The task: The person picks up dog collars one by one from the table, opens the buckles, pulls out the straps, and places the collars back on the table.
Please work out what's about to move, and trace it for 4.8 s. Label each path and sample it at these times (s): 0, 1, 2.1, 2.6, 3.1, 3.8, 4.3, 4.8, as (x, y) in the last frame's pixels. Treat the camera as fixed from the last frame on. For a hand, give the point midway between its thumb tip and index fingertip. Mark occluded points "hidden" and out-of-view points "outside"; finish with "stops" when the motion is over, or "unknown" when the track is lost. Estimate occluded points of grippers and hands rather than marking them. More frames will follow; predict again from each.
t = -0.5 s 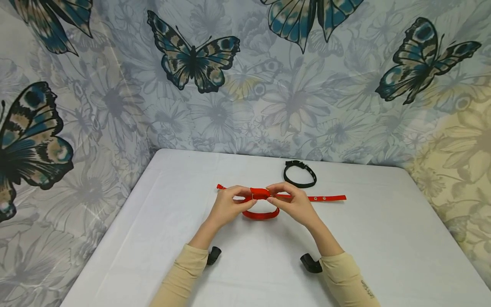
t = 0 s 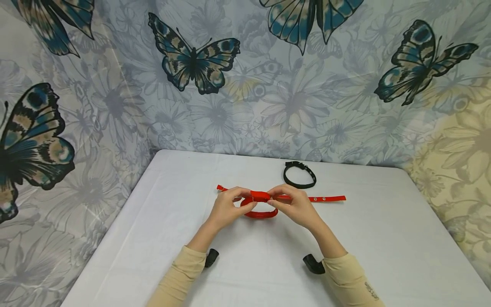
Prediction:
red dog collar: (261, 214) (258, 219) (260, 222) stops
left hand: (261, 200) (269, 206) (266, 208) (268, 207) (265, 208) (259, 208) stops
right hand: (275, 201) (269, 206) (268, 209) (270, 209) (272, 210) (272, 213) stops

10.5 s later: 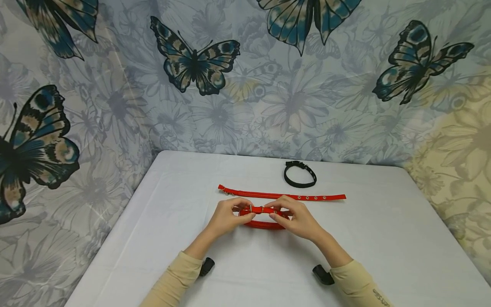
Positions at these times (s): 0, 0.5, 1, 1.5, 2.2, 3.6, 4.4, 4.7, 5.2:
red dog collar: (265, 225) (266, 225) (266, 225) (266, 226) (266, 225) (268, 225) (275, 218) (281, 212) (282, 212)
left hand: (261, 212) (261, 214) (262, 213) (262, 214) (262, 215) (257, 211) (243, 203) (241, 202) (236, 200)
right hand: (274, 214) (271, 214) (272, 215) (273, 215) (273, 216) (284, 211) (329, 199) (344, 198) (345, 204)

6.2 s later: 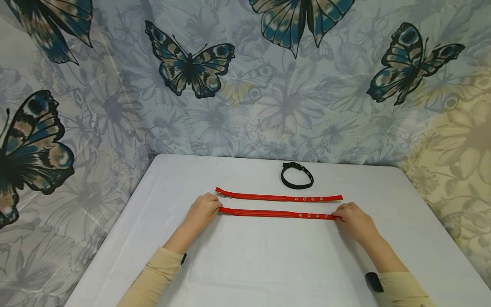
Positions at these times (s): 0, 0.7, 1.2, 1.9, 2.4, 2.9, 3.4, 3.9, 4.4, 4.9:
left hand: (227, 209) (225, 219) (225, 218) (243, 204) (266, 198) (283, 189) (292, 181) (291, 177) (290, 178) (286, 179)
right hand: (343, 220) (343, 221) (342, 222) (335, 210) (328, 201) (327, 190) (326, 185) (325, 184) (321, 180) (316, 182)

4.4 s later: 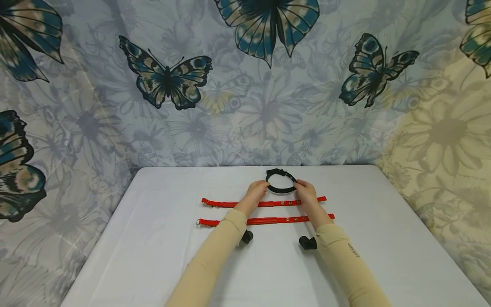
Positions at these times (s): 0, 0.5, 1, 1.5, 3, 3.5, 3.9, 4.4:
black dog collar: (281, 181) (278, 183) (270, 181) (264, 188) (254, 227) stops
left hand: (274, 182) (270, 184) (265, 189) (257, 200) (244, 237) stops
right hand: (304, 182) (299, 184) (293, 184) (286, 191) (277, 234) (277, 237) (277, 234) (277, 233)

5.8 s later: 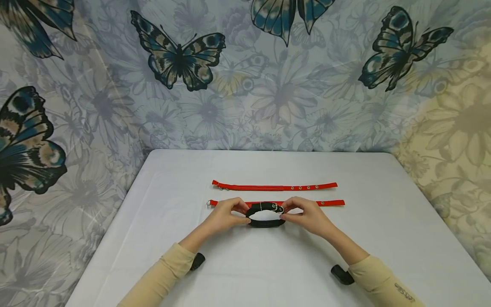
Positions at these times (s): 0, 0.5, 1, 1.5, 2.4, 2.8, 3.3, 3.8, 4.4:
left hand: (257, 217) (257, 214) (257, 215) (258, 215) (261, 214) (261, 214) (265, 213) (265, 216) (270, 215)
right hand: (288, 215) (287, 215) (286, 214) (286, 214) (284, 212) (283, 213) (283, 214) (279, 213) (278, 214)

